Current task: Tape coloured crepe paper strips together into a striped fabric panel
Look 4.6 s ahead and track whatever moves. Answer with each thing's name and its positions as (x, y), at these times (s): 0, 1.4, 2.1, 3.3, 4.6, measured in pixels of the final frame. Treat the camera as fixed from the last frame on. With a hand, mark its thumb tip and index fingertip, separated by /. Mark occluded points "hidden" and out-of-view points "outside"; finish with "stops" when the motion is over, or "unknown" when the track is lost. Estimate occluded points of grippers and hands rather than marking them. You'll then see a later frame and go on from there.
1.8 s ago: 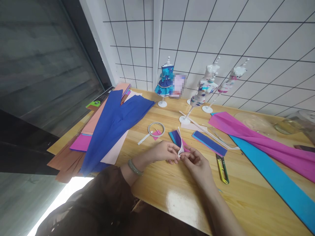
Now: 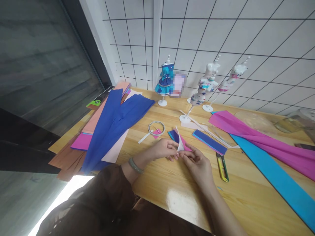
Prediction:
striped crepe paper panel: (179, 142) (179, 142) (180, 142) (175, 158) (177, 162)
right hand: (182, 154)/(185, 145) (182, 155)/(183, 144) (182, 156)/(184, 143) (188, 159)/(190, 150) (185, 156)/(182, 152)

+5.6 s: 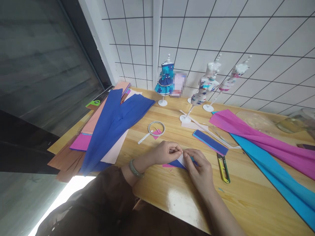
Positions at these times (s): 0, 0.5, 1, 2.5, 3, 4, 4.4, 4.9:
striped crepe paper panel: (177, 162) (176, 162) (177, 162) (177, 163) (177, 163) (179, 160) (183, 156) (179, 152)
white tape backing strip: hidden hidden hidden hidden hidden (186, 151) (196, 148) (207, 146)
left hand: (182, 154)/(182, 157) (182, 153)/(181, 156) (181, 153)/(181, 156) (181, 155)/(180, 157) (181, 155)/(181, 157) (183, 152)/(181, 154) (181, 145)/(177, 147) (174, 139)/(172, 140)
right hand: (186, 156)/(181, 154) (185, 157)/(180, 152) (185, 157)/(180, 153) (185, 156)/(180, 154) (184, 155)/(180, 154) (190, 152)/(186, 153) (203, 150)/(198, 151) (222, 151)/(219, 152)

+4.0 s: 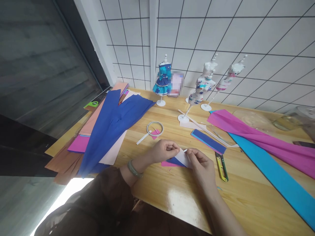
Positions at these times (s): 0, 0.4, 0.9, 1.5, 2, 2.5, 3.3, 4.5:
striped crepe paper panel: (177, 160) (181, 155) (178, 152) (180, 155) (187, 164) (183, 166) (175, 176) (184, 148)
white tape backing strip: (185, 150) (193, 148) (204, 145) (229, 156) (274, 178) (256, 181) hidden (254, 188)
left hand: (181, 152)/(180, 154) (179, 145)/(176, 147) (172, 139)/(170, 140) (169, 137)/(167, 139) (174, 141)/(170, 143) (176, 144)/(173, 145) (181, 151)/(184, 151) (173, 140)/(174, 125)
right hand: (188, 151)/(185, 153) (201, 150)/(196, 150) (220, 149)/(217, 151) (250, 162)/(249, 163) (295, 188)/(294, 189) (265, 180)/(263, 186) (180, 155)/(178, 140) (199, 155)/(201, 145)

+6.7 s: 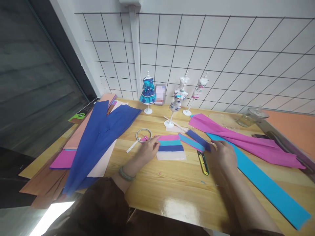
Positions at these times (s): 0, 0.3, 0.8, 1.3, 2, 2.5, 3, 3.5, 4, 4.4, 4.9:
pink crepe paper strip: hidden hidden hidden hidden (189, 141) (189, 141) (189, 140) (189, 141) (194, 136) (179, 162) (175, 166)
turquoise crepe paper strip: (191, 142) (191, 142) (186, 139) (187, 140) (194, 138) (198, 137) stops
left hand: (159, 144)/(162, 137) (158, 144)/(161, 137) (158, 147)/(163, 140) (158, 144)/(162, 139) (159, 145)/(162, 140) (159, 145)/(162, 140) (159, 145)/(162, 141) (159, 146)/(163, 141) (162, 147)/(163, 138) (171, 162)/(172, 145) (166, 165)/(167, 154)
right hand: (209, 147)/(207, 143) (192, 146)/(190, 145) (194, 145)/(191, 145) (196, 143)/(193, 142) (201, 139)/(198, 139) (197, 143)/(195, 142) (195, 147)/(194, 148) (196, 146)/(195, 146) (206, 142)/(204, 141) (192, 163)/(186, 163) (188, 167)/(188, 159)

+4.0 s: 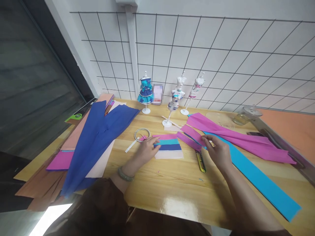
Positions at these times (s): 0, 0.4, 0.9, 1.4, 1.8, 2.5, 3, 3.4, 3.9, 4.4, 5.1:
pink crepe paper strip: (192, 134) (177, 160) (174, 165) (171, 163) stops
left hand: (160, 146)/(161, 137) (169, 161)/(171, 144) (164, 164)/(166, 153) (160, 163)/(157, 143) (158, 162)/(157, 143) (158, 160)/(157, 143) stops
right hand: (203, 140)/(201, 139) (189, 161)/(184, 161) (186, 165)/(186, 157) (185, 162)/(186, 156) (185, 161)/(187, 154) (185, 159)/(187, 153) stops

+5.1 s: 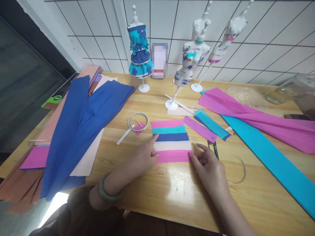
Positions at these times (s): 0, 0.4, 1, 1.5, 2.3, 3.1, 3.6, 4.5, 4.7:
left hand: (156, 155)/(158, 134) (157, 155)/(158, 134) (157, 155)/(156, 134) (153, 153)/(153, 149) (166, 160)/(163, 158) (166, 160)/(163, 160) (161, 153)/(163, 153) (159, 152)/(159, 145) (159, 144)/(159, 140)
right hand: (191, 153)/(196, 145) (191, 154)/(191, 152) (192, 160)/(189, 155) (177, 170)/(172, 159) (181, 166)/(178, 155) (192, 163)/(188, 155) (186, 167)/(181, 158) (192, 165)/(186, 157) (206, 155)/(203, 146)

